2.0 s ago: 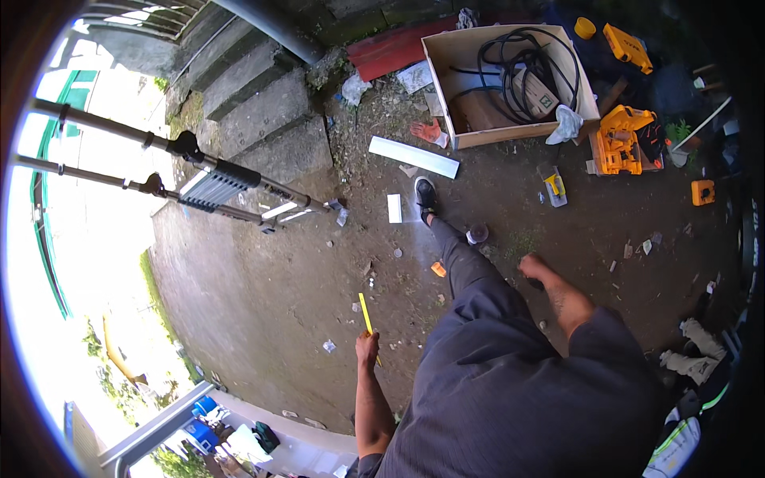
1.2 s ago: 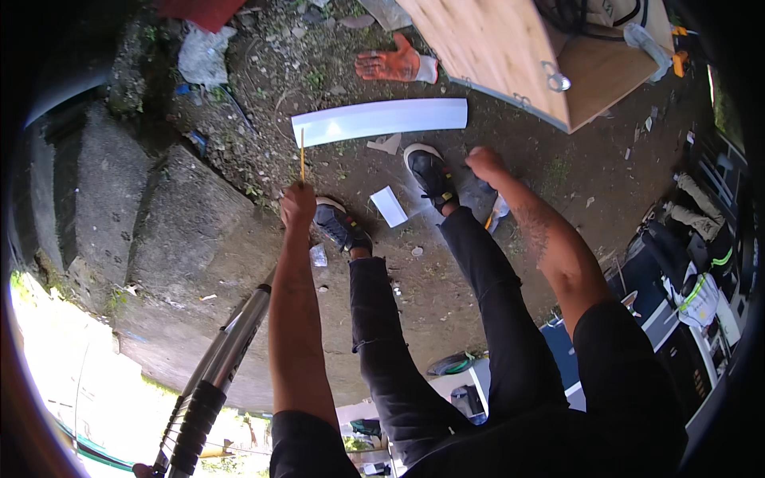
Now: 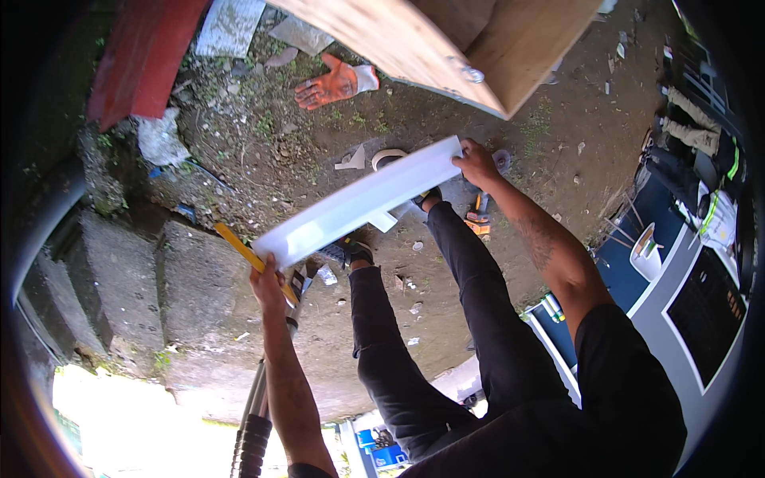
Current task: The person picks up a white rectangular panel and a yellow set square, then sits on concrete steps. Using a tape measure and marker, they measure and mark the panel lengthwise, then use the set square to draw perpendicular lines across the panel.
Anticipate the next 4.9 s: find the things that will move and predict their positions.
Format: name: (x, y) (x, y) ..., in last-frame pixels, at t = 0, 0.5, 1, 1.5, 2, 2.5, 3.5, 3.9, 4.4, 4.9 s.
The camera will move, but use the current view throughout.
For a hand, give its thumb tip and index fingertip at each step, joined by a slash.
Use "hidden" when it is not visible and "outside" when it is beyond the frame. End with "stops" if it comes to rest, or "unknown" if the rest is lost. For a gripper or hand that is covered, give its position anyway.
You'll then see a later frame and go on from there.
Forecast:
white rectangular panel: (361, 201) (474, 324) hidden outside outside outside (441, 475) (468, 454) (520, 449) (561, 457)
yellow set square: (249, 256) (226, 414) hidden outside outside (449, 447) (454, 409) (501, 396) (605, 362) (656, 380)
black and yellow tape measure: (494, 171) (578, 252) (726, 266) hidden outside outside outside outside outside outside
left hand: (269, 253)/(269, 258) (259, 400)/(261, 401) unknown
right hand: (448, 159)/(457, 149) (565, 213)/(566, 213) unknown

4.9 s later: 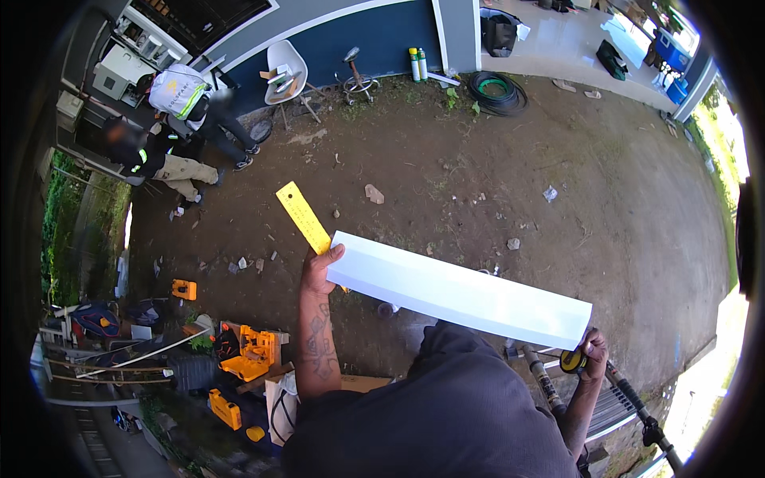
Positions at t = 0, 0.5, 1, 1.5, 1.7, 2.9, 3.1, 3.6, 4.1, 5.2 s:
white rectangular panel: (459, 294) (396, 197) (453, 166) (556, 164) (591, 163) (700, 325) (693, 357) (676, 414) (662, 440) (574, 471)
yellow set square: (307, 222) (375, 174) (464, 141) (565, 135) (605, 140) (709, 309) (699, 354) (677, 420) (656, 455) outside
black and yellow tape measure: (574, 360) (563, 289) (562, 287) (603, 266) (630, 273) (662, 338) (668, 356) (670, 416) (661, 441) (587, 468)
left hand: (339, 246)/(343, 235) (378, 188)/(370, 189) (449, 153)/(445, 145) (552, 145)/(549, 136) (593, 145)/(588, 136) (709, 309)/(710, 302) (700, 351)/(703, 345) (679, 416)/(677, 420) (663, 450)/(657, 454) outside
right hand: (587, 346)/(586, 346) (563, 259)/(559, 263) (564, 267)/(551, 278) (607, 255)/(601, 257) (633, 259)/(629, 259) (666, 345)/(663, 341) (673, 358)/(668, 358) (675, 408)/(662, 434) (666, 440)/(656, 447) (587, 470)/(579, 467)

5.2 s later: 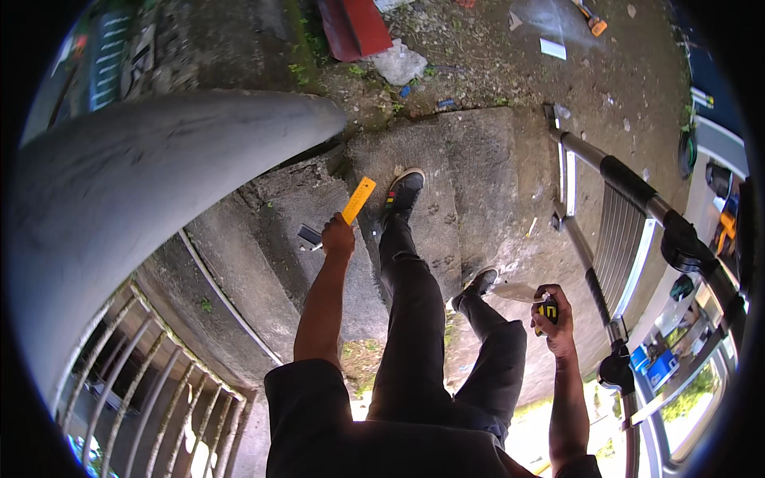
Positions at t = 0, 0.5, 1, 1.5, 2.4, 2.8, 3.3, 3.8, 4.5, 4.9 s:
white rectangular panel: (516, 292) (489, 246) (502, 255) (500, 271) (495, 295) (495, 285) (493, 286) (493, 283) (491, 280) (491, 276)
yellow set square: (355, 204) (309, 197) (306, 170) (339, 156) hidden hidden hidden hidden hidden hidden
black and yellow tape measure: (546, 313) (506, 260) (510, 269) (511, 284) (498, 303) (498, 303) (495, 291) (493, 288) (489, 283) (488, 271)
white marker pen: (314, 247) (288, 224) (279, 202) (301, 182) (499, 274) (494, 277) (492, 279) (494, 276) (500, 263) (502, 257)
left hand: (354, 227)/(338, 220) (329, 213)/(312, 209) (323, 200)/(303, 189) (341, 192)/(328, 180) (502, 284)/(505, 280) (501, 284)/(506, 278) (500, 280)/(512, 279) (496, 285)/(503, 279) (507, 265)/(518, 263) (509, 261)/(528, 255)
right hand: (533, 317)/(539, 293) (498, 262)/(499, 250) (502, 270)/(508, 261) (513, 274)/(518, 268) (486, 304)/(512, 295) (480, 305)/(506, 292) (480, 297)/(504, 283) (474, 289)/(505, 284) (475, 273)/(491, 257) (481, 274)/(488, 255)

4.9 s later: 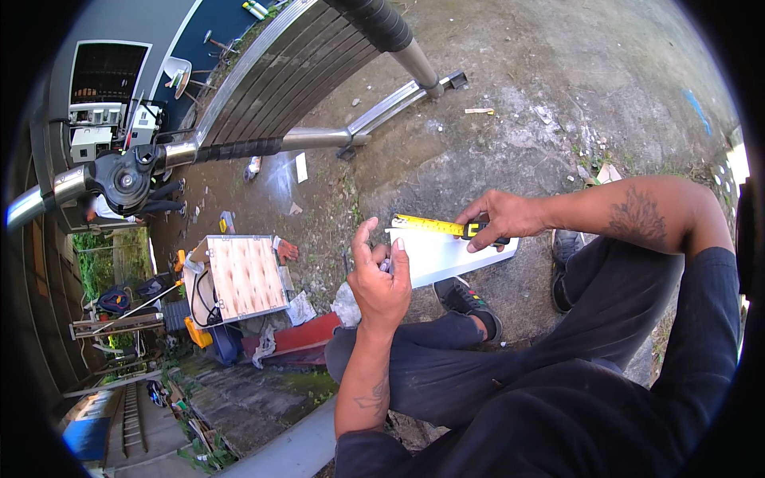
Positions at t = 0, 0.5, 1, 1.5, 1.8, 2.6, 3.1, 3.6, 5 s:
white rectangular panel: (442, 255) (443, 258) (445, 257) (445, 256) (438, 263) (390, 294) (471, 312) (495, 309) (484, 329)
black and yellow tape measure: (476, 228) (474, 231) (475, 228) (485, 229) (507, 233) (504, 225) (614, 228) (607, 226) (609, 253)
white marker pen: (385, 265) (389, 268) (387, 268) (379, 265) (363, 260) (259, 349) hidden hidden (335, 358)
left hand: (398, 243)/(371, 219) (400, 244)/(385, 224) (400, 245)/(386, 223) (392, 240)/(388, 230) (375, 237)/(375, 234) (267, 320)/(270, 310) (293, 358)/(300, 342) (338, 345)/(347, 335) (338, 342)/(349, 334)
right hand: (470, 252)/(454, 233) (470, 253)/(450, 236) (472, 248)/(454, 236) (482, 249)/(465, 238) (483, 236)/(476, 234) (478, 236)/(458, 233) (605, 230)/(608, 184) (596, 242)/(601, 214) (592, 268)/(592, 247)

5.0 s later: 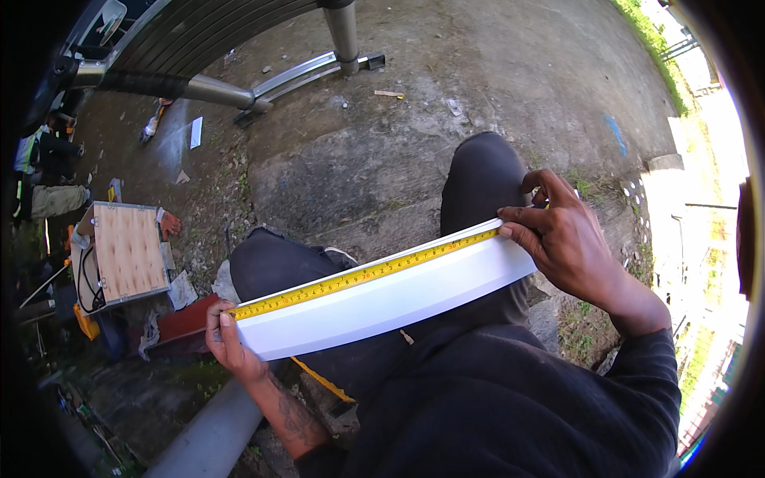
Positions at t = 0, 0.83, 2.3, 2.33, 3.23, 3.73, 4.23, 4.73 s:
white rectangular panel: (388, 294) (395, 294) (403, 303) (403, 303) (396, 298) (395, 300) (384, 302) (393, 300)
black and yellow tape measure: (528, 215) (534, 221) (542, 227) stops
white marker pen: (218, 336) (213, 337) (218, 345) (217, 344) (224, 343) (219, 342) (227, 345) (227, 355)
left hand: (219, 315)/(231, 307) (218, 313)/(222, 301) (221, 317)/(224, 303) (221, 316)/(223, 302) (230, 315)/(221, 301) (227, 315)/(218, 299) (240, 321)/(220, 304) (233, 334)/(217, 320)
right hand: (509, 230)/(507, 212) (503, 235)/(506, 214) (515, 246)/(514, 224) (514, 246)/(514, 223) (511, 239)/(510, 218) stops

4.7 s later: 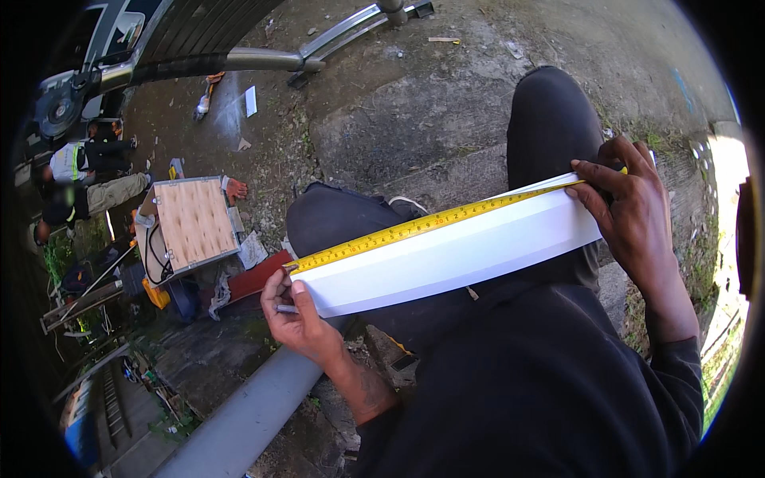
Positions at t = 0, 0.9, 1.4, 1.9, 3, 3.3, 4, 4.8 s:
white rectangular panel: (457, 249) (474, 246) (469, 250) (467, 245) (463, 244) (464, 246) (472, 243) (456, 245)
white marker pen: (287, 308) (442, 312) (418, 327) (416, 310) (496, 451) (477, 391) (449, 334) (456, 333)
left hand: (294, 287)/(278, 274) (443, 347)/(436, 305) (424, 338)/(432, 296) (417, 319)/(426, 277) (499, 448)/(501, 435) (501, 475)/(504, 463) (453, 322)/(444, 308) (462, 297)/(456, 285)

